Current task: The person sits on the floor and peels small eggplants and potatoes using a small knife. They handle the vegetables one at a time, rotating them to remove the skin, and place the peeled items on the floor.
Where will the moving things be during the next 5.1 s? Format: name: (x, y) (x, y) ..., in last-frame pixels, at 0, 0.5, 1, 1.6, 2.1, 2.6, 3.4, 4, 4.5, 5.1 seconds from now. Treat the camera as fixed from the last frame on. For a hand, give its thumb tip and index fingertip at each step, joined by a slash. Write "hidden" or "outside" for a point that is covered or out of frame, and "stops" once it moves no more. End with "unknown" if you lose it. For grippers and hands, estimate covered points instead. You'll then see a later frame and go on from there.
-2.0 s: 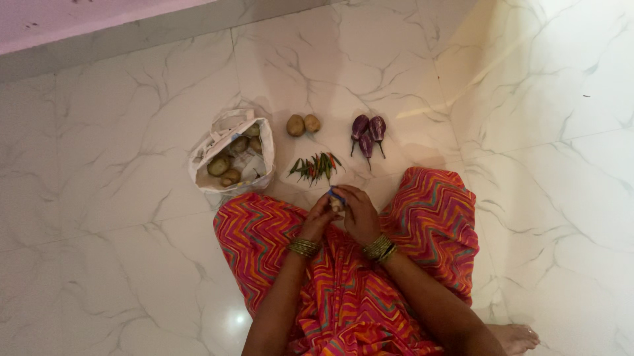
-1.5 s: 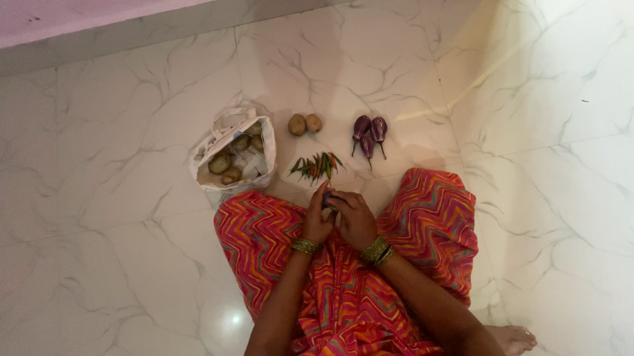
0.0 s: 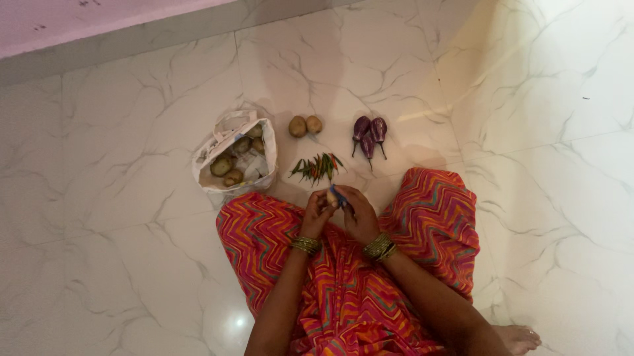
small blue knife: (341, 199) (336, 200) (349, 196) (347, 197) (343, 200) (342, 203) (345, 190) (325, 202) stops
small pale potato: (332, 199) (322, 192) (305, 128) (298, 112) stops
large brown potato: (222, 165) (222, 165) (222, 165) (222, 165) (222, 165) (263, 182) (323, 206) (316, 208) stops
left hand: (333, 202)/(329, 190) (321, 196)/(318, 182) (311, 134)/(298, 122) (304, 117)/(289, 107) (247, 169)/(240, 159) (233, 171)/(214, 158) (312, 195)/(333, 203) (303, 195)/(323, 203) stops
right hand: (346, 205)/(338, 186) (344, 209)/(335, 188) (352, 203)/(344, 186) (349, 200)/(344, 186) (345, 203)/(339, 188) (344, 207)/(336, 192) (339, 195)/(342, 180) (336, 213)/(322, 191) stops

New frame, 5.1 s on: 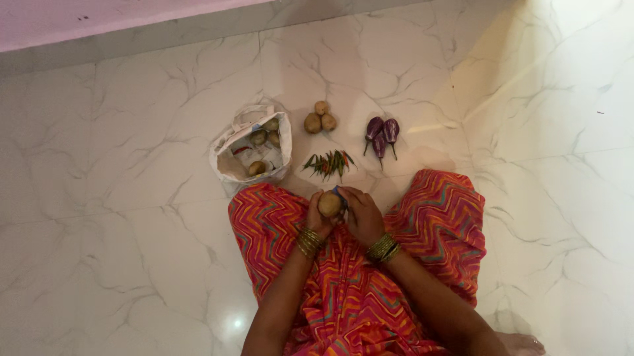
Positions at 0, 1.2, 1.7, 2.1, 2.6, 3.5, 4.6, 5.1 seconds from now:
small blue knife: (340, 196) (348, 195) (356, 190) (360, 192) (360, 193) (336, 200) (340, 195) (354, 191)
large brown potato: (330, 204) (337, 197) (317, 179) (295, 172) (269, 164) (328, 200) (333, 194) (340, 197)
left hand: (319, 190)/(337, 195) (324, 190)/(339, 189) (304, 172)/(314, 163) (302, 127)/(295, 123) (256, 156)/(256, 148) (314, 190)/(333, 186) (320, 192)/(333, 189) (327, 194)/(341, 186)
right hand: (350, 208)/(340, 187) (352, 203)/(345, 183) (363, 200)/(353, 182) (365, 202)/(356, 183) (363, 199)/(355, 183) (348, 216)/(337, 195) (351, 210)/(340, 189) (358, 200)/(352, 180)

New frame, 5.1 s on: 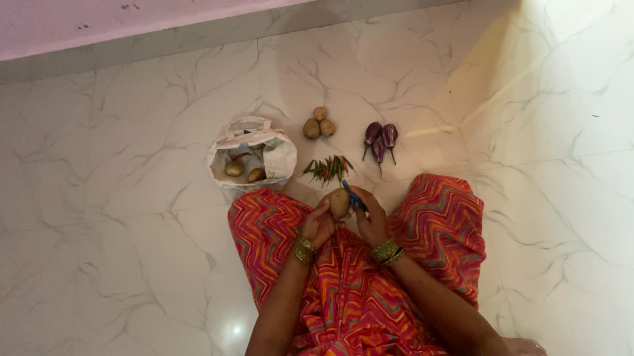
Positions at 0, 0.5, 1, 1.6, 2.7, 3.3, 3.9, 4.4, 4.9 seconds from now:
small blue knife: (353, 196) (354, 195) (331, 203) (333, 201) (341, 202) (346, 199) (344, 197) (338, 197) (337, 199)
left hand: (326, 199)/(340, 191) (336, 203)/(343, 192) (322, 203)/(335, 192) (323, 198)/(337, 190) (321, 195)/(338, 199) (329, 197)/(348, 207) stops
right hand: (358, 205)/(350, 185) (360, 202)/(352, 187) (350, 216)/(336, 202) (350, 214)/(337, 200) (352, 211)/(340, 196) (357, 211)/(344, 194) (352, 210)/(341, 190) stops

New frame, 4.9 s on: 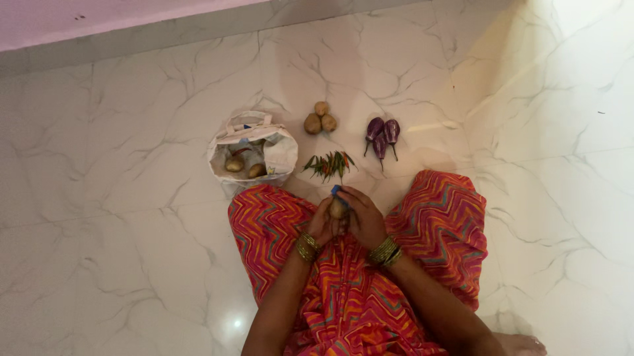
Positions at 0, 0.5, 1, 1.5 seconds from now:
small blue knife: (340, 196) (350, 193) (334, 201) (358, 198)
left hand: (330, 195)/(348, 206) (329, 193)/(349, 202) (327, 194)/(346, 202) (337, 199)/(342, 184)
right hand: (353, 210)/(342, 191) (353, 199)/(352, 180) (346, 220)/(335, 200) (357, 204)/(355, 187)

